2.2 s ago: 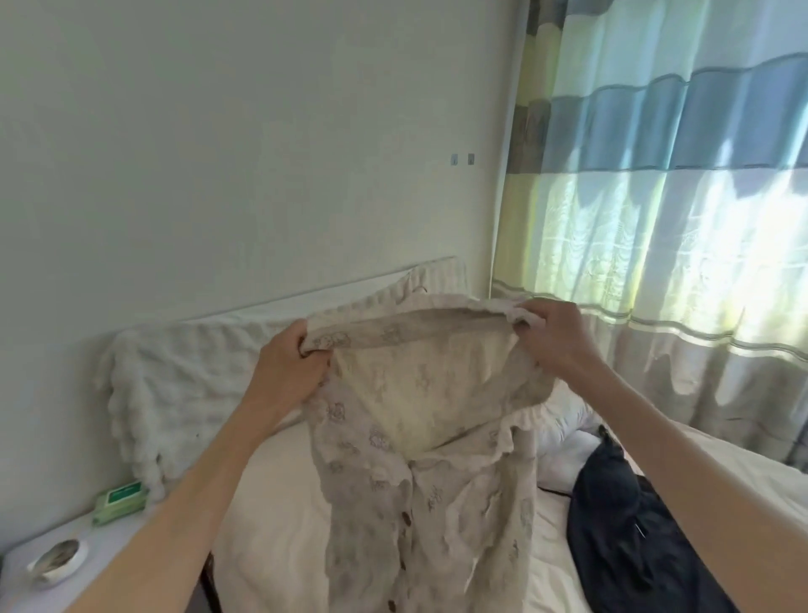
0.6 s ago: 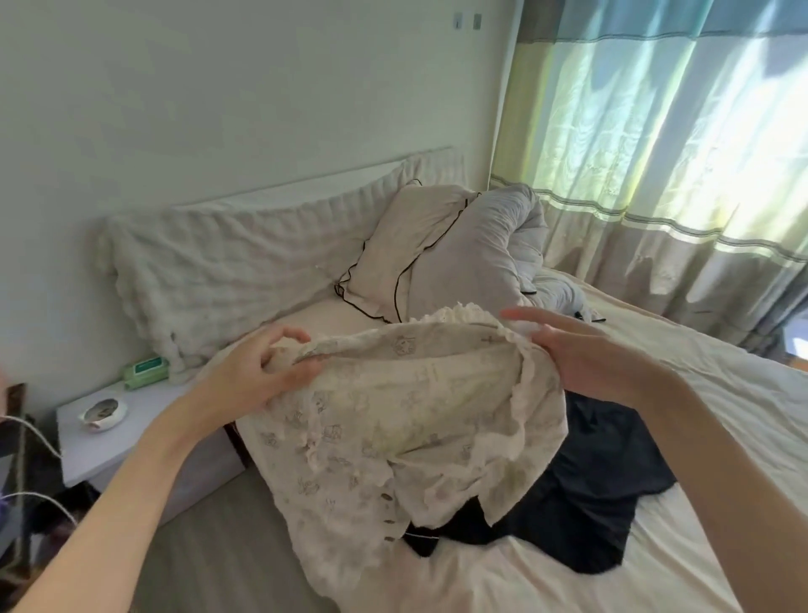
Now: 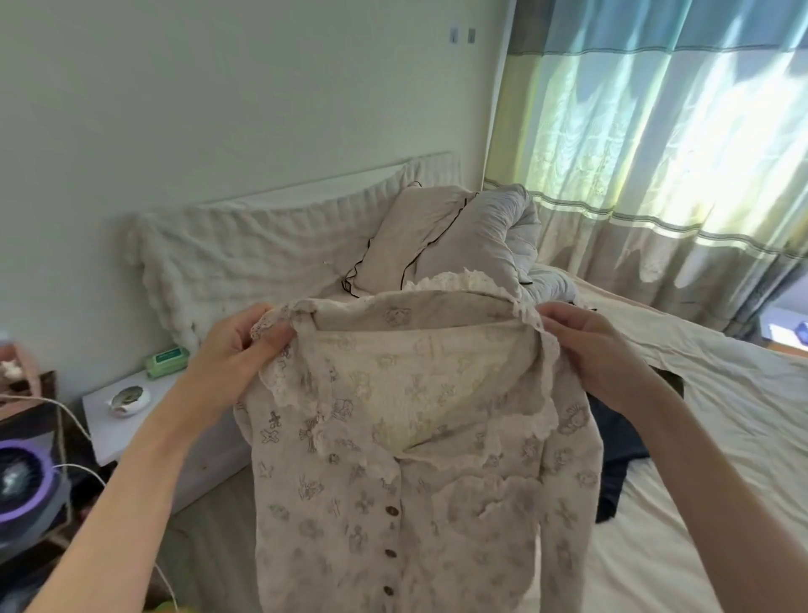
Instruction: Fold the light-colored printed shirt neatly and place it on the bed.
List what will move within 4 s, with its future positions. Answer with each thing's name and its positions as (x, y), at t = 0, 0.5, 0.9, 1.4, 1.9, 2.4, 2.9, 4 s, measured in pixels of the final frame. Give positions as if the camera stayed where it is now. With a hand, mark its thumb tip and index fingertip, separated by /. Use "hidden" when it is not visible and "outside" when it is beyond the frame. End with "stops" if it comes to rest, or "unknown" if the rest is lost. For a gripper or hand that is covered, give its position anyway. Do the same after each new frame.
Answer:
light-colored printed pajama shirt: (410, 493) (361, 490) (363, 469) (377, 474) (409, 380) (411, 421) (412, 422) (388, 409)
left hand: (296, 334)/(303, 331) (281, 332)/(289, 337) (276, 344)/(283, 343) (284, 334)/(275, 348) (357, 279)/(332, 304) (357, 356)/(351, 349) (315, 395)/(312, 387) (279, 409)/(271, 406)
right hand: (550, 338)/(519, 331) (468, 334)/(459, 340) (464, 350)/(456, 336) (495, 350)/(494, 366) (452, 269)/(459, 278) (423, 343)/(426, 335) (377, 413)/(378, 406) (331, 413)/(342, 400)

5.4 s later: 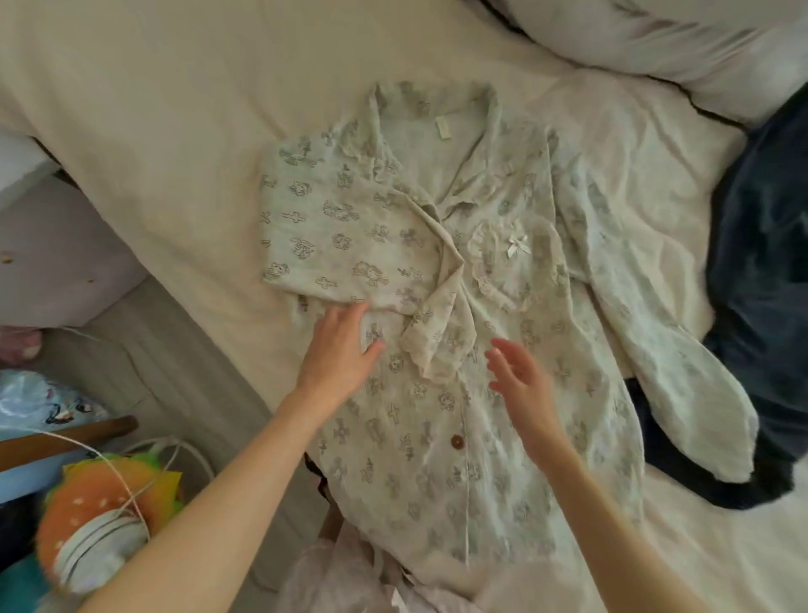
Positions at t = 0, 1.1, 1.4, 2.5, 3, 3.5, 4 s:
light-colored printed pajama shirt: (454, 335) (464, 330) (453, 328) (428, 306) (427, 303) (449, 325) (464, 319)
left hand: (384, 337)/(367, 299) (365, 333)/(363, 325) (342, 306)/(349, 304) (299, 281)/(304, 279) (291, 271)/(292, 267) (440, 322)/(444, 318) (516, 344)/(515, 339)
right hand: (489, 348)/(486, 335) (587, 317)/(597, 302) (613, 330)/(638, 317) (311, 142)/(315, 141) (323, 132)/(329, 138) (546, 252)/(566, 241) (570, 304)/(575, 316)

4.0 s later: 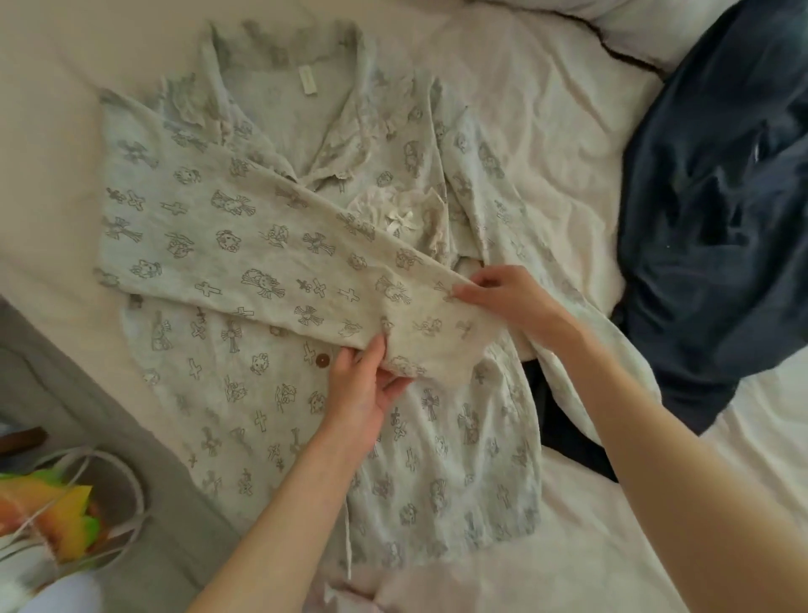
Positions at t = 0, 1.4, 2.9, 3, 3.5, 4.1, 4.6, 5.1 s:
light-colored printed pajama shirt: (328, 310) (336, 306) (329, 332) (337, 324) (371, 357) (367, 385) (324, 334) (321, 322)
left hand: (387, 335)/(390, 328) (274, 451)/(282, 437) (363, 524)/(369, 465) (394, 514)/(406, 459) (421, 460)/(415, 441) (343, 481)/(375, 470) (204, 421)/(192, 395) (364, 150)/(362, 137)
right hand: (450, 285)/(459, 298) (562, 426)/(577, 423) (592, 487)/(604, 479) (625, 452)/(654, 447) (606, 438)/(604, 427) (486, 419)/(453, 415) (417, 342)/(413, 341) (418, 254)/(418, 263)

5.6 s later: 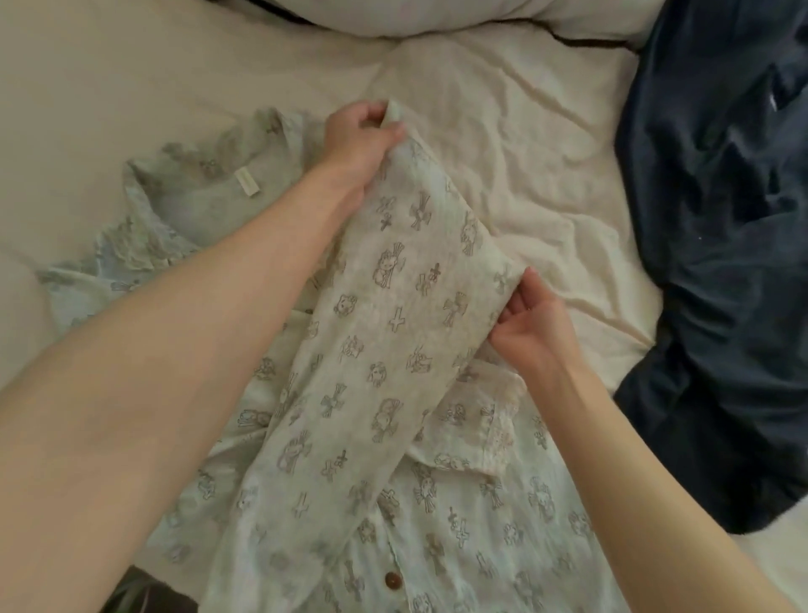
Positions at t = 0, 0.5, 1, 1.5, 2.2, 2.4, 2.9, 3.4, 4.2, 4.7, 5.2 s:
light-colored printed pajama shirt: (347, 417) (347, 415) (325, 413) (328, 411) (326, 420) (328, 418) (333, 419) (326, 425) (333, 433) (342, 462) (353, 531)
left hand: (401, 134)/(396, 117) (394, 198)/(383, 183) (298, 415)/(301, 434) (269, 482)/(287, 473) (259, 578)/(265, 554) (258, 530)/(285, 549) (277, 593)/(273, 570) (221, 594)/(234, 575) (219, 585)/(186, 563) outside outside
right hand: (514, 264)/(494, 263) (482, 319)/(481, 314) (390, 418)/(387, 431) (367, 481)/(353, 486) (361, 560)/(350, 564) (329, 576)/(332, 589) (323, 607)/outside outside (441, 602)/(441, 574) outside/(627, 586) (646, 591)/(647, 557)

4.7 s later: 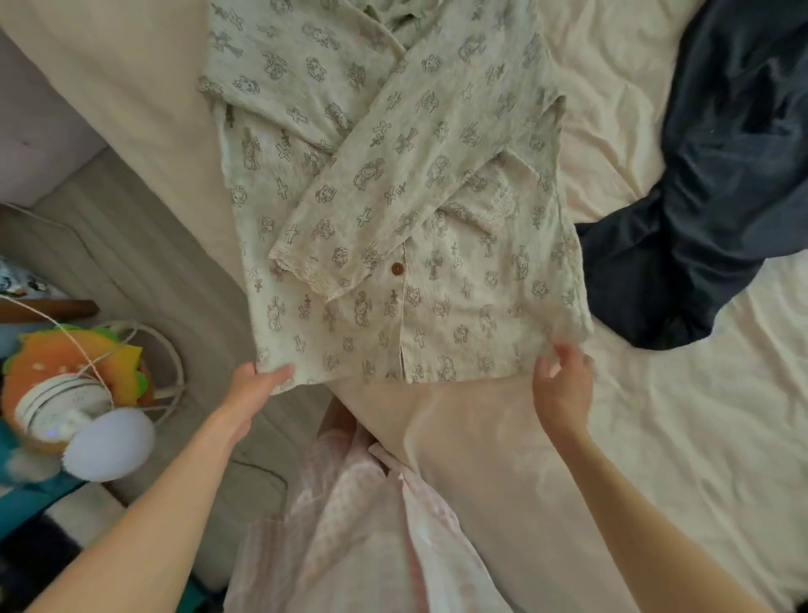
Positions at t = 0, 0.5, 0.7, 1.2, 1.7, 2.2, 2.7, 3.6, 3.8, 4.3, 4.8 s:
light-colored printed pajama shirt: (398, 158) (410, 165) (410, 183) (423, 179) (414, 180) (420, 182) (409, 171) (414, 178) (423, 189) (428, 200) (420, 201)
left hand: (294, 365)/(287, 358) (281, 391)/(283, 380) (275, 393)/(276, 382) (294, 387)/(295, 379) (273, 381)/(267, 366) (291, 378)/(297, 372) (329, 370)/(324, 377) (318, 380)/(320, 373) (329, 395)/(334, 391) (360, 400)/(367, 398) (309, 379)/(311, 367)
right hand: (543, 353)/(555, 346) (573, 328)/(580, 321) (579, 326)/(581, 328) (569, 336)/(553, 340) (580, 336)/(569, 335) (550, 335)/(535, 337) (556, 339)/(536, 335) (586, 354)/(579, 353) (602, 369)/(602, 368) (603, 376)/(603, 370) (605, 375)/(607, 376)

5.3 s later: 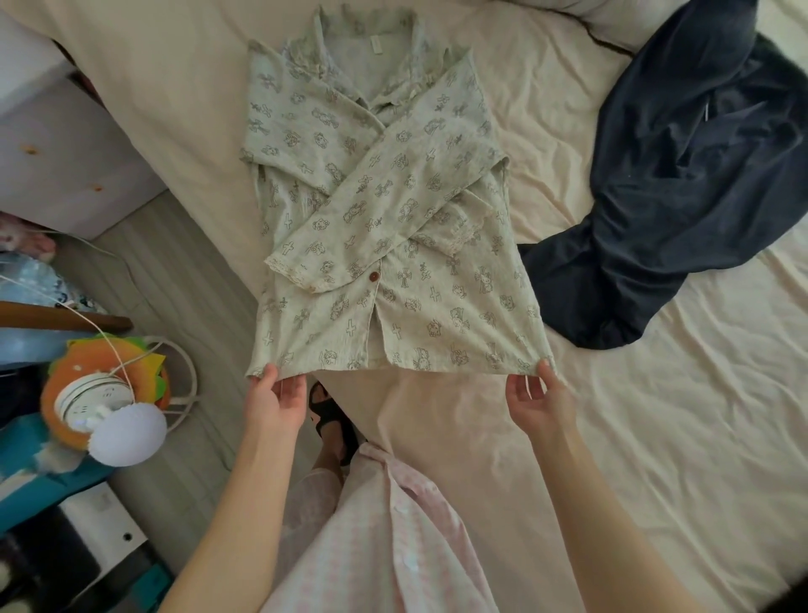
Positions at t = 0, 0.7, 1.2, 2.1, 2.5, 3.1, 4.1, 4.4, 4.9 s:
light-colored printed pajama shirt: (383, 209) (376, 149) (375, 88) (372, 117) (372, 138) (454, 124) (448, 159) (448, 157) (440, 204)
left hand: (282, 361)/(278, 355) (251, 208)/(232, 193) outside (245, 159)/(240, 163) (250, 164)/(248, 168) (468, 203)/(467, 165) (408, 255)/(430, 202) (375, 244)/(425, 198) (379, 254)/(417, 232)
right hand: (531, 357)/(534, 356) (565, 220)/(570, 215) outside (499, 170)/(501, 181) (509, 199)/(527, 195) (520, 148)/(508, 159) (499, 215)/(510, 225) (501, 209)/(499, 214) (493, 269)/(496, 271)

